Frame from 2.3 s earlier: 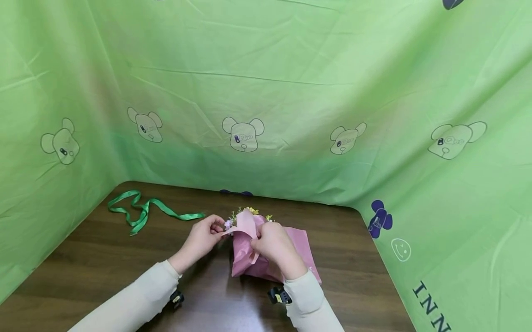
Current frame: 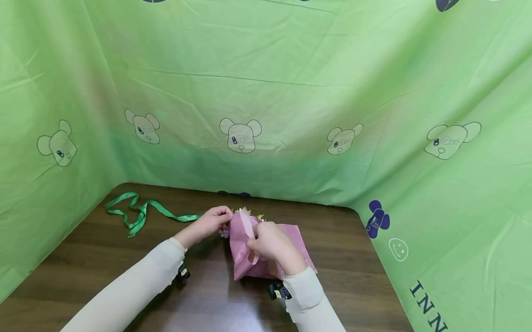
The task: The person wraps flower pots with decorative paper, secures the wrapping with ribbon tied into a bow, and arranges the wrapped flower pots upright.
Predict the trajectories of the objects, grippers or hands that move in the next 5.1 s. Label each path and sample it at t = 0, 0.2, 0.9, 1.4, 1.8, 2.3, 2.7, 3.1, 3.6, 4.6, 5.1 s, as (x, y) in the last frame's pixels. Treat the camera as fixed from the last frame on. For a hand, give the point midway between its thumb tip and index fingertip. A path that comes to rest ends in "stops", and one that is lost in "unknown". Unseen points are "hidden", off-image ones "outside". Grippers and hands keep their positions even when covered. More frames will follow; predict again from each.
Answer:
pink wrapping paper: (258, 258) (258, 258) (261, 258) (257, 259) (242, 250) (240, 248) (240, 248) (237, 248) (235, 249) (232, 249) (231, 249)
left hand: (236, 219) (237, 219) (255, 247) (237, 231) (223, 238) (213, 250) (211, 246) (208, 242) (202, 244) (208, 235) (212, 233)
right hand: (256, 248) (256, 246) (260, 245) (255, 245) (248, 245) (250, 246) (251, 244) (247, 246) (247, 246) (241, 248) (241, 249)

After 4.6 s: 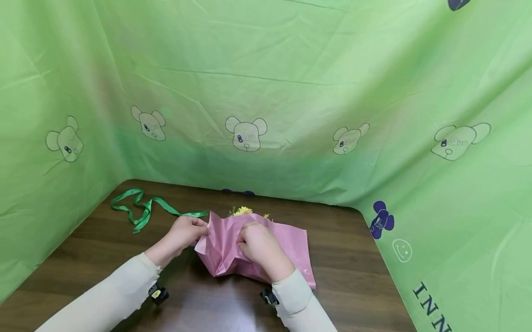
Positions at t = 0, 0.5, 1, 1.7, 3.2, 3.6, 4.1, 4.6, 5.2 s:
pink wrapping paper: (236, 247) (235, 247) (245, 259) (253, 263) (266, 259) (263, 254) stops
left hand: (213, 232) (216, 231) (229, 230) (245, 236) (262, 248) (254, 255) (238, 274) (252, 277) (253, 253)
right hand: (245, 247) (246, 248) (243, 248) (245, 246) (259, 234) stops

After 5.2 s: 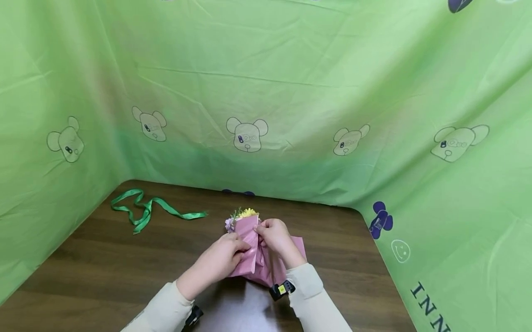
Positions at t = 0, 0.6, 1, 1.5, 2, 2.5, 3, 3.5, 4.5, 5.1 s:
right hand: (260, 232) (262, 246) (262, 250) (263, 249) (290, 236) (311, 254) (316, 266) (310, 263) (309, 259) (311, 258)

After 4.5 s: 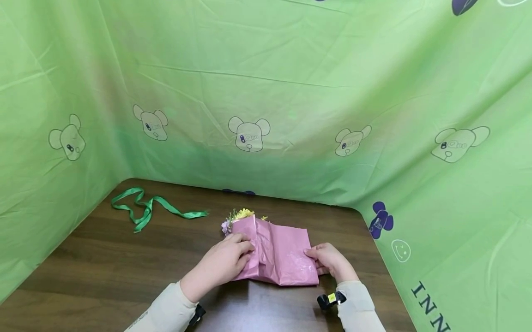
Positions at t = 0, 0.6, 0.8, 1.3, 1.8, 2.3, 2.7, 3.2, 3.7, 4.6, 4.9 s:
right hand: (310, 259) (312, 258) (312, 261) (309, 260) (311, 258) (310, 252) (309, 247) (301, 241) (292, 237) (281, 235) (286, 235)

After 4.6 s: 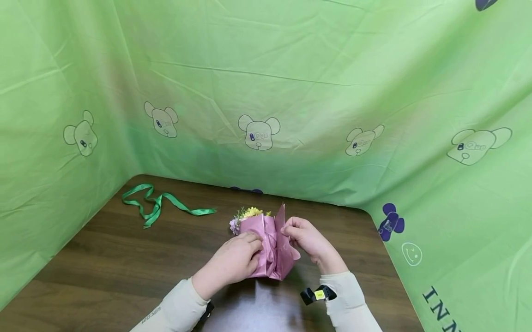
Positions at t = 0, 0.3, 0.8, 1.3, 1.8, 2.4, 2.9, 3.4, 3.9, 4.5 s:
right hand: (290, 236) (294, 235) (308, 239) (308, 239) (289, 232) (276, 233) (270, 235) (266, 237) stops

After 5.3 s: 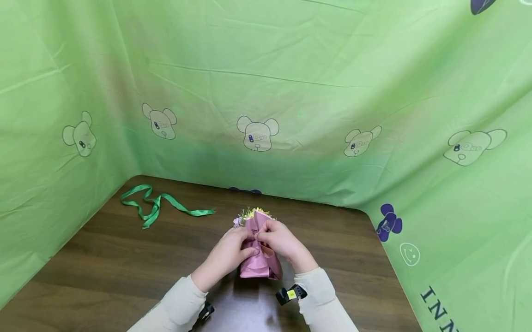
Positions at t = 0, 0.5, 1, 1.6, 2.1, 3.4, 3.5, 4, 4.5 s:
left hand: (261, 247) (261, 247) (262, 240) (255, 240) (257, 245) (255, 248) stops
right hand: (264, 240) (262, 241) (260, 241) (259, 239) (260, 239) (266, 260) (267, 262) (264, 270) (253, 277)

